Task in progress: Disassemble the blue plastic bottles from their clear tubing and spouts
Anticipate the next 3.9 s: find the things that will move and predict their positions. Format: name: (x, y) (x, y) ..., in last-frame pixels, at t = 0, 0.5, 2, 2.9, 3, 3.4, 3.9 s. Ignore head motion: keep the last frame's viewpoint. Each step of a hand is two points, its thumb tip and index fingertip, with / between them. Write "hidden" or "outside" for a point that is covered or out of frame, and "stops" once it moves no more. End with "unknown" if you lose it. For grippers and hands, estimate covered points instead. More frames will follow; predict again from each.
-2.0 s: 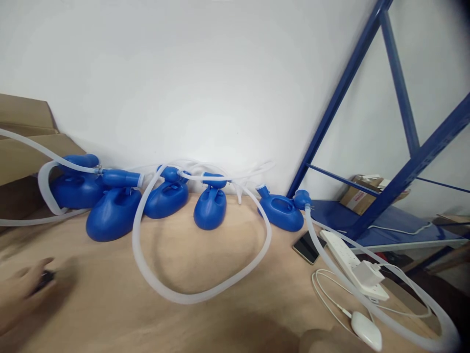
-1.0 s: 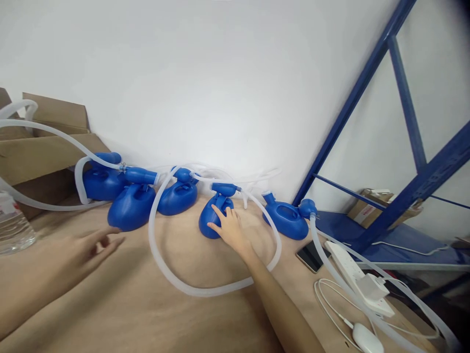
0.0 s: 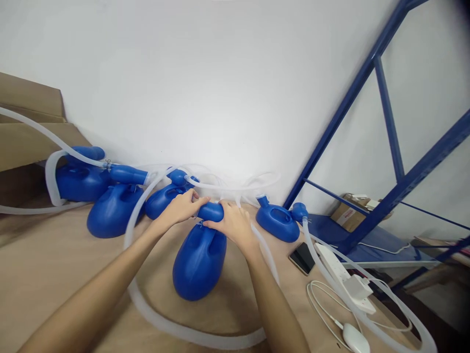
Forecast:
blue plastic bottle: (199, 262) (197, 264) (209, 264) (213, 267) (212, 266) stops
blue plastic spout: (211, 211) (208, 214) (222, 212) (227, 217) (226, 217) (222, 216) (219, 216)
clear corrugated tube: (202, 338) (196, 344) (203, 345) (207, 348) (208, 347) (207, 341) (200, 332)
white plastic ring: hidden hidden (208, 208) (177, 223) (173, 228) stops
left hand: (210, 197)/(198, 203) (198, 202)/(201, 209) (207, 218)/(206, 212) (185, 220)/(185, 217) (198, 218)/(199, 204) (218, 221)/(219, 206) (214, 220)/(212, 208)
right hand: (205, 222)/(218, 205) (204, 224)/(216, 205) (216, 223)/(225, 207) (233, 234)/(237, 201) (238, 229)/(238, 215) (243, 221)/(235, 210) (236, 217)/(233, 210)

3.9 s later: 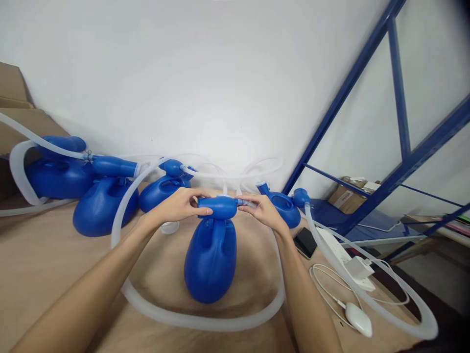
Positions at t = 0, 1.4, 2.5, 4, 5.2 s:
blue plastic bottle: (210, 260) (208, 265) (208, 263) (212, 264) (220, 268)
blue plastic spout: (218, 207) (216, 207) (221, 207) (220, 210) (226, 213)
clear corrugated tube: (206, 324) (213, 316) (207, 324) (219, 285) (210, 293)
left hand: (214, 212)/(211, 199) (219, 221)/(210, 201) (222, 219)/(210, 204) (218, 221)/(212, 206) (222, 224)/(214, 205)
right hand: (237, 207)/(233, 200) (224, 218)/(232, 210) (224, 217)/(246, 215) (235, 212)/(238, 211) (251, 218)/(257, 185)

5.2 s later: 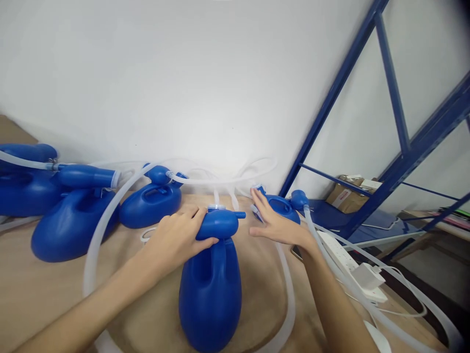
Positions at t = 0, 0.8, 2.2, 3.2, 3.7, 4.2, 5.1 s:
blue plastic bottle: (210, 292) (209, 294) (232, 277) (230, 274) (235, 267) (236, 259) (235, 259)
blue plastic spout: (217, 224) (197, 238) (160, 252) stops
white plastic ring: hidden hidden (201, 216) (202, 215) (200, 221) (200, 227) (180, 207)
left hand: (212, 237)/(204, 214) (179, 252)/(183, 225) (210, 220)/(203, 210) (208, 211)/(201, 217) (200, 201)/(199, 208) (208, 213)/(195, 227) (189, 217)/(165, 220)
right hand: (244, 229)/(251, 189) (214, 263)/(228, 192) (235, 271)/(221, 248) (236, 275)/(209, 243) (235, 263)/(217, 250) (232, 254)/(219, 234) (238, 255)/(219, 237)

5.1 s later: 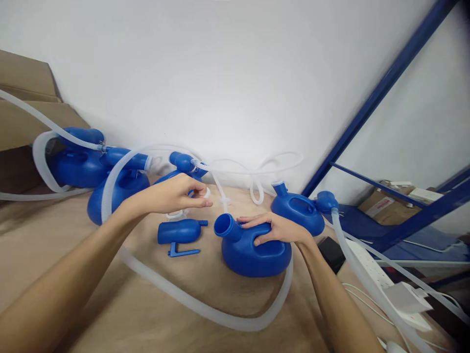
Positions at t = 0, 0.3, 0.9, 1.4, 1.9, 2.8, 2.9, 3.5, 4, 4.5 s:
blue plastic bottle: (256, 250) (260, 241) (266, 239) stops
blue plastic bottle: (173, 180) (173, 180) (175, 189) (188, 209) (180, 216) (175, 219) (175, 218) (172, 219) (182, 225) (182, 225)
blue plastic spout: (183, 162) (183, 162) (183, 162) (204, 174) (195, 178) (190, 180) (190, 180) (188, 181) (199, 184) (198, 184)
clear corrugated tube: (292, 164) (292, 164) (292, 164) (307, 178) (302, 181) (298, 170) (298, 171) (299, 173) stops
white plastic ring: (206, 193) (175, 202) (130, 258) stops
white plastic ring: hidden hidden hidden hidden hidden hidden hidden (157, 176) (169, 180) (167, 181)
translucent plastic cap: hidden hidden hidden hidden hidden hidden hidden (157, 174) (157, 202) (151, 210)
left hand: (212, 204)/(190, 204) (186, 207)/(180, 211) (174, 179)/(168, 175) (192, 190)/(186, 193) (185, 161)/(178, 170) (178, 162)/(179, 174) (178, 162)/(179, 174) (173, 173)/(171, 174) (183, 201)/(187, 196) (184, 200)/(186, 193)
right hand: (256, 248)/(238, 227) (254, 233)/(244, 217) (198, 208)/(206, 190) (203, 176)/(215, 173) (194, 177)/(200, 172) (185, 179)/(195, 172) (185, 179)/(195, 172) (188, 180)/(195, 175) (207, 181)/(205, 175) (205, 181)/(201, 176)

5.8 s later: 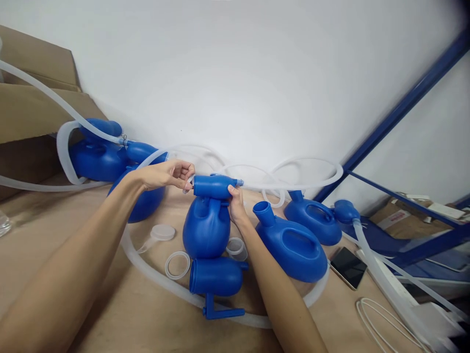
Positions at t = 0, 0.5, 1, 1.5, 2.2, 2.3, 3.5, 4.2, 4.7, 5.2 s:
blue plastic bottle: (206, 229) (206, 228) (200, 233) (201, 234) (205, 241) (205, 242) (216, 246) (228, 247) (226, 250) (229, 236)
blue plastic spout: (215, 186) (215, 185) (212, 188) (211, 187) (221, 191) (221, 192) (227, 191) (236, 196) (230, 198) (232, 195)
clear corrugated tube: (332, 178) (339, 182) (341, 182) (348, 175) (352, 174) (352, 174) (346, 186) (356, 173) (356, 173) (335, 140)
white plastic ring: (190, 183) (166, 244) stops
left hand: (194, 189)/(184, 178) (183, 202)/(185, 187) (204, 192)/(208, 182) (202, 194)/(208, 181) (230, 208)/(218, 184) (230, 207)/(216, 185) (235, 203)/(217, 186) (238, 181)/(228, 154) (224, 198)/(232, 185) (215, 189)/(224, 185)
right hand: (230, 185)/(224, 179) (235, 184)/(229, 177) (233, 191)/(235, 188) (236, 187)/(234, 185) unknown

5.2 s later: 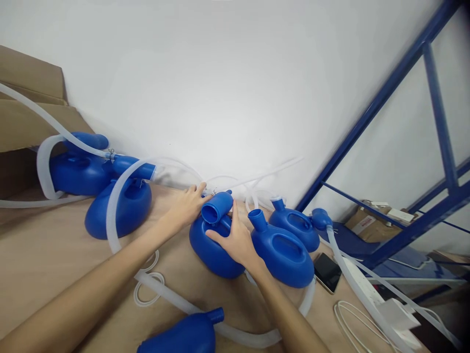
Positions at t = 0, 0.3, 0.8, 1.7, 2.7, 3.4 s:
clear corrugated tube: (296, 160) (289, 150) (274, 151) (266, 156) (243, 202) (241, 202)
left hand: (201, 201)/(210, 197) (198, 203)/(207, 200) (200, 205)/(199, 208) (193, 198)/(195, 191) (205, 206)/(183, 206) (202, 207)/(185, 212)
right hand: (210, 229)/(236, 200) (210, 229)/(230, 198) (210, 230)/(229, 198) (211, 233)/(232, 197) (216, 241)/(227, 198) (219, 240)/(229, 199)

